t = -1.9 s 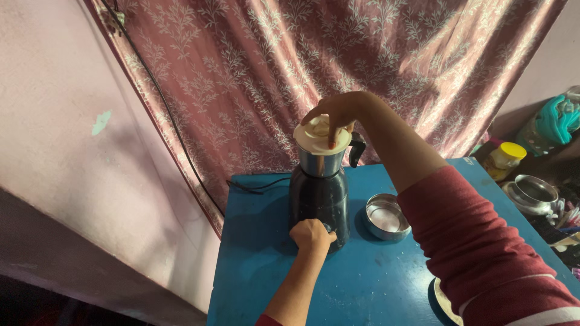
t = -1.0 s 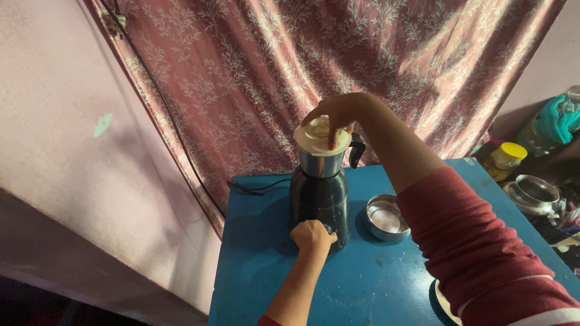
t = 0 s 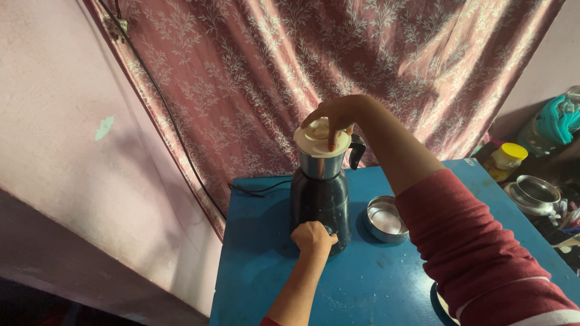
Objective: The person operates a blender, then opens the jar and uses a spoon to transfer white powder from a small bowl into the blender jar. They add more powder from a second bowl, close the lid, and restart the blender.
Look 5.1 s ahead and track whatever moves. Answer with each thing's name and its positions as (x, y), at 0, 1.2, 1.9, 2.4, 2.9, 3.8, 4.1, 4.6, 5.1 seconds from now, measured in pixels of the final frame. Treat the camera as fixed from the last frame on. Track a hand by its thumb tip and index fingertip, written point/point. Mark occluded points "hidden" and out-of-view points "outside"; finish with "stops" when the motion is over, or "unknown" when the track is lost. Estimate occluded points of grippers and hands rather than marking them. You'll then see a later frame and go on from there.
left hand: (335, 237)/(316, 241) (335, 233)/(316, 242) (335, 234)/(315, 243) (336, 232)/(315, 244) (336, 232)/(316, 242) (322, 171)/(286, 149) (333, 168)/(307, 134) (338, 164)/(298, 142) (343, 165)/(298, 142)
right hand: (337, 151)/(301, 128) (337, 150)/(301, 127) (337, 151)/(300, 128) (337, 151)/(301, 128) (337, 152)/(305, 127) (329, 148)/(329, 118) (333, 145)/(338, 120) (342, 129)/(336, 121) (349, 115)/(337, 127)

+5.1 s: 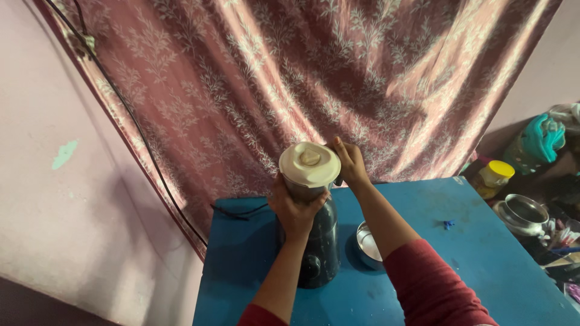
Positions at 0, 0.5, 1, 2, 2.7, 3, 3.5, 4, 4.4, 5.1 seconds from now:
steel blender jar with black handle: (308, 188) (340, 242) (352, 318) (352, 324) (352, 320) (351, 325) (352, 325) (353, 324) (353, 325) (356, 305)
cream plastic jar lid: (309, 164) (343, 214) (354, 300) (351, 304) (352, 301) (352, 304) (353, 305) (354, 305) (356, 306) (410, 305)
left hand: (331, 194)/(284, 169) (369, 256)/(322, 207) outside/(340, 284) outside/(337, 282) outside/(333, 277) outside/(337, 281) outside/(339, 285) outside/(337, 284) outside/(335, 282) outside/(340, 285)
right hand: (337, 139)/(324, 150) (376, 181)/(366, 190) (383, 279)/(377, 287) outside/(322, 288) outside/(322, 290) outside/(324, 293) outside/(323, 297) outside/(324, 297) outside/(325, 294) outside/(399, 257)

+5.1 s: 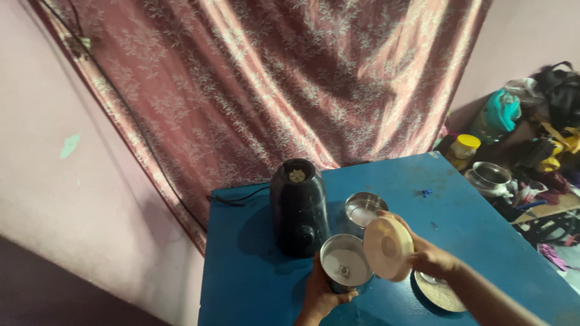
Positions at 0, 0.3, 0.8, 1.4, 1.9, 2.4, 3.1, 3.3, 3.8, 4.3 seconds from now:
steel blender jar with black handle: (345, 263) (346, 261) (349, 261) (339, 270) (326, 273) (331, 269) stops
cream plastic jar lid: (388, 247) (403, 271) (406, 312) (390, 317) stops
small steel bowl: (365, 211) (365, 211) (365, 211) (365, 211) (366, 218) (384, 249) (386, 255) stops
metal spoon: (467, 285) (467, 285) (467, 285) (467, 285) (467, 285) (467, 285) (467, 285) (470, 280) (504, 271) (458, 261)
left hand: (356, 296)/(330, 247) (356, 295)/(330, 246) (359, 293)/(330, 249) (350, 303)/(318, 261) (341, 295)/(302, 257) (326, 308)/(284, 276) (382, 294)/(364, 268) (386, 279)/(360, 260) (393, 275)/(364, 251) (305, 227)/(312, 227)
right hand: (412, 261)/(378, 213) (444, 276)/(398, 252) (437, 307)/(415, 303) (405, 250)/(404, 247) (383, 217)/(390, 217) (404, 251)/(407, 247) (461, 271)/(462, 266) (478, 292)/(489, 286) (496, 299)/(496, 294) (437, 284)/(436, 274)

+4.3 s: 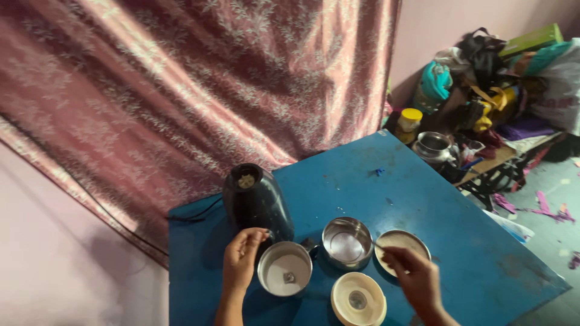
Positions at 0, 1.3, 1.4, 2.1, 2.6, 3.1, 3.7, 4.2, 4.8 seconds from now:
steel blender jar with black handle: (285, 269) (285, 269) (285, 269) (299, 282) (295, 270) (305, 265) (304, 268) (306, 276) (299, 282)
metal spoon: (374, 244) (289, 247) (268, 259) (258, 270) (280, 266) (273, 262) (273, 285) (287, 275) (293, 292)
left hand: (256, 234)/(265, 232) (247, 289)/(265, 283) (248, 270)/(272, 271) (287, 244)/(301, 256) (274, 248)/(289, 240) (276, 254)/(291, 240) (271, 256)/(292, 244) (278, 259)/(295, 252) (270, 267)/(289, 260)
right hand: (389, 260)/(387, 250) (329, 240)/(324, 234) (330, 247)/(322, 241) (322, 277)/(307, 269) (343, 272)/(336, 262) (344, 275)/(331, 260) (343, 297)/(328, 284) (336, 286)/(327, 275) (339, 286)/(335, 285)

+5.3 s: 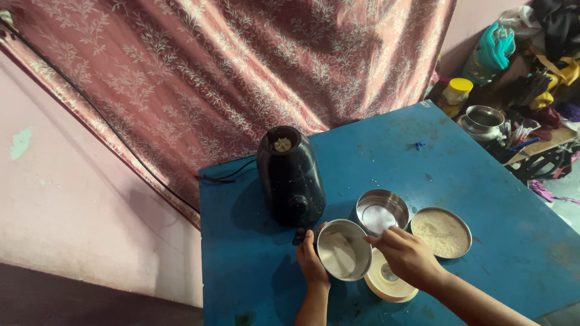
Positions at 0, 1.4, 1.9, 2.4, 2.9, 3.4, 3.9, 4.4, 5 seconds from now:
metal spoon: (364, 239) (362, 260) (365, 252) (356, 253) (347, 254) (348, 255) (346, 255) (355, 251) (368, 244)
right hand: (383, 250)/(367, 238) (377, 255)/(371, 255) (377, 253)/(378, 245) (341, 271)/(336, 267) (340, 242)/(338, 247) (349, 236)/(340, 243) (333, 244)/(343, 237) (356, 241)/(358, 233) (385, 252)/(379, 243)

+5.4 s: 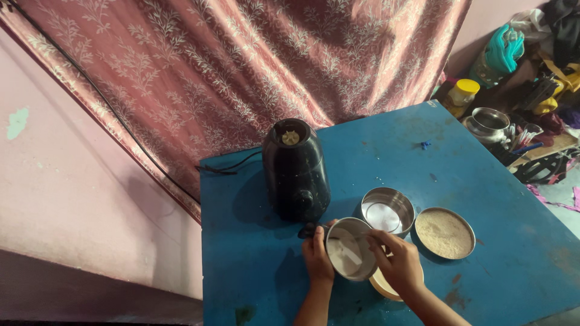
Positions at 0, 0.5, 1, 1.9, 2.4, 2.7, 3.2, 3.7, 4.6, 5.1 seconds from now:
steel blender jar with black handle: (351, 249) (353, 249) (360, 250) (361, 216) (362, 204) (343, 220) (341, 226) (361, 229) (359, 227) (364, 207)
metal spoon: (364, 236) (366, 253) (374, 242) (380, 212) (404, 183) (406, 193) (401, 213) (376, 221) (382, 225) (392, 196)
left hand: (319, 229)/(336, 226) (319, 229)/(336, 226) (328, 228)/(343, 226) (325, 199)/(343, 204) (334, 193)/(342, 190) (310, 211)/(324, 213) (307, 218)/(322, 222) (333, 217)/(338, 211) (326, 213)/(338, 221) (333, 196)/(345, 205)
right hand: (370, 243)/(367, 233) (389, 261)/(383, 256) (390, 243)/(384, 234) (405, 200)/(400, 199) (437, 171)/(430, 171) (436, 182)/(429, 181) (418, 209)/(414, 200) (405, 227)/(395, 218) (406, 214)/(398, 213) (425, 182)/(416, 181)

